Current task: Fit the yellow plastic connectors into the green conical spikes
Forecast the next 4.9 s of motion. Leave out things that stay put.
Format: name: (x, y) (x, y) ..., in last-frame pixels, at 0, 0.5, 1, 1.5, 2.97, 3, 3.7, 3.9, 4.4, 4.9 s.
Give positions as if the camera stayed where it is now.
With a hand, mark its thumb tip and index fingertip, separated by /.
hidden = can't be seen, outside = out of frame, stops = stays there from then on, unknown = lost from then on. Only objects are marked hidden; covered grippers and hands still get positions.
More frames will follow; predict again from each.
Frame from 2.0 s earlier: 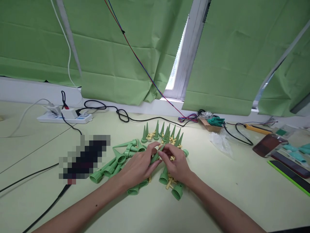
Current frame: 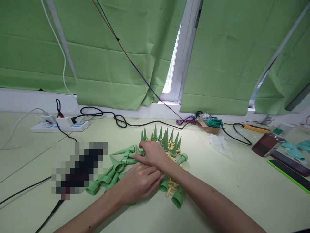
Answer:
green conical spike: (144, 154) (141, 152) (155, 155) (152, 151) (150, 158) (150, 158) (154, 161) stops
yellow plastic connector: hidden hidden hidden hidden hidden hidden (161, 164) (160, 160) (159, 157) (158, 157)
left hand: (161, 175)/(157, 183) (163, 179)/(158, 187) (158, 166)/(154, 176) (155, 151)/(149, 148) (150, 154)/(151, 146) (151, 154)/(150, 146) (153, 161)/(156, 161) (154, 162)/(155, 168) (151, 163)/(155, 161) (153, 160)/(157, 156)
right hand: (134, 156)/(141, 151) (140, 153)/(141, 150) (157, 161)/(156, 153) (161, 159)/(157, 152) (151, 189)/(150, 180) (152, 189)/(150, 179) (165, 167)/(158, 163) (163, 163)/(156, 159) (162, 161)/(156, 156) (162, 159)/(156, 157)

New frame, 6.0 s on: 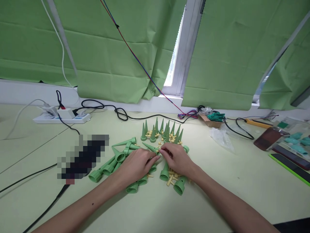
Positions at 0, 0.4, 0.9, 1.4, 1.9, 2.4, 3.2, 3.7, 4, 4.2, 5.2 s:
green conical spike: (153, 149) (153, 149) (153, 149) (155, 153) (155, 155) (155, 156) (155, 156) (156, 154) (155, 149) (153, 146) (156, 154)
left hand: (158, 156)/(149, 167) (157, 157)/(148, 167) (156, 154)/(154, 162) (154, 148)/(157, 146) (155, 149)/(158, 147) (155, 149)/(159, 147) (155, 149)/(160, 145) (155, 153)/(162, 147) (155, 153)/(160, 136) (153, 148)/(153, 133) (159, 150)/(157, 146)

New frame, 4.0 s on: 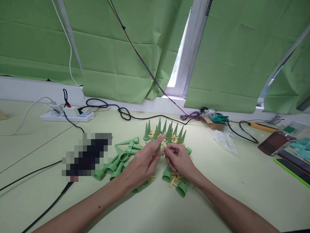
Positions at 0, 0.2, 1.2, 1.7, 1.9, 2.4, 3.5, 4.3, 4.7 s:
green conical spike: (158, 149) (156, 146) (159, 154) (162, 152) (163, 151) (161, 150) (164, 145) (164, 150) (161, 153)
left hand: (158, 153)/(164, 136) (157, 148)/(157, 133) (162, 151)/(161, 146) (161, 156)/(161, 160) (161, 157)/(162, 158) (157, 144)/(151, 158) (161, 152)/(162, 156) (160, 145)/(157, 145) (163, 147)/(159, 148)
right hand: (163, 147)/(168, 158) (164, 146)/(168, 156) (167, 147)/(168, 156) (164, 145)/(168, 156) (164, 145)/(168, 156) (168, 146)/(167, 154) (165, 146)/(169, 155) (168, 143)/(168, 150) (166, 146)/(166, 152)

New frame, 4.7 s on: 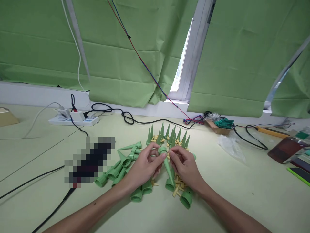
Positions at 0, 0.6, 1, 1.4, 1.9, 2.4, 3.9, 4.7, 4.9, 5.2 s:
left hand: (167, 153)/(163, 153) (167, 156)/(161, 156) (167, 158)/(164, 154) (166, 158)/(165, 155) (166, 159)/(165, 157) (166, 160)/(165, 158) (165, 162)/(167, 160) (165, 163)/(172, 157) (167, 163)/(168, 149) (161, 149)/(156, 167)
right hand: (170, 152)/(170, 158) (169, 153)/(168, 158) (170, 153)/(169, 159) (171, 153)/(169, 160) (171, 153)/(170, 162) (171, 153)/(172, 163) (171, 152)/(176, 163) (172, 152)/(177, 166) (173, 151)/(176, 165) (175, 151)/(177, 163)

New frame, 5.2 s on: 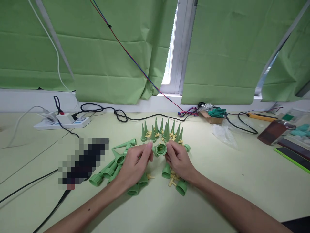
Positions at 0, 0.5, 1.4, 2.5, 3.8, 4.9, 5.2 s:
green conical spike: (160, 150) (159, 151) (159, 149) (162, 151) (164, 158) stops
yellow plastic connector: hidden (164, 151) (163, 150) (164, 150) hidden (167, 157) hidden
left hand: (152, 144)/(149, 162) (158, 149)/(151, 161) (158, 155)/(158, 157) (159, 156)/(167, 147) (158, 158)/(164, 147) (160, 164)/(163, 154) (158, 165)/(162, 160)
right hand: (166, 145)/(170, 156) (164, 147)/(167, 157) (164, 147)/(172, 157) (165, 147)/(172, 157) (168, 152)/(174, 160) (169, 158)/(169, 162) (169, 158)/(173, 165)

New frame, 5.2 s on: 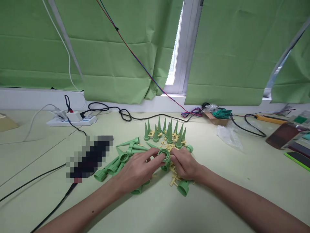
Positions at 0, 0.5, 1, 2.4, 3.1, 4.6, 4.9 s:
green conical spike: (164, 157) (165, 158) (166, 157) (164, 157) (162, 155) (153, 153) (153, 157)
yellow plastic connector: hidden hidden hidden hidden (167, 154) (158, 156) (158, 160)
left hand: (160, 163)/(164, 158) (156, 165)/(162, 164) (160, 166)/(162, 156) (162, 164)/(164, 164) (160, 159)/(166, 156) (157, 147)/(155, 151) (157, 150)/(156, 145)
right hand: (171, 157)/(174, 164) (172, 158)/(177, 167) (175, 154)/(176, 163) (169, 157)/(175, 165) (168, 156)/(174, 164) (161, 160)/(169, 163) (159, 167)/(165, 169)

